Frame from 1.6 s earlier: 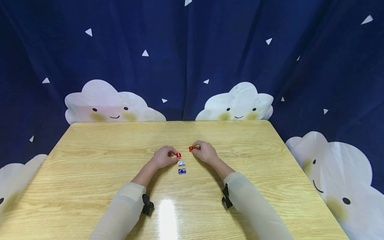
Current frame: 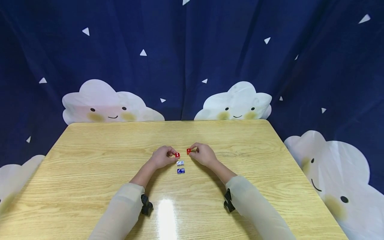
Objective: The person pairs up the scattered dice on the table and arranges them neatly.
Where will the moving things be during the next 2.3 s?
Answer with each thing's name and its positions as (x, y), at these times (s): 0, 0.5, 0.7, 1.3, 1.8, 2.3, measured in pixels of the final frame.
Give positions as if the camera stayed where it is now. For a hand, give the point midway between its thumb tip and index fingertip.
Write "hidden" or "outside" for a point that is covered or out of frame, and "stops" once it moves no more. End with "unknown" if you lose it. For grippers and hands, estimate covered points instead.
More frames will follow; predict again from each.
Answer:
right hand: (191, 151) (189, 152) (189, 153) (186, 153) stops

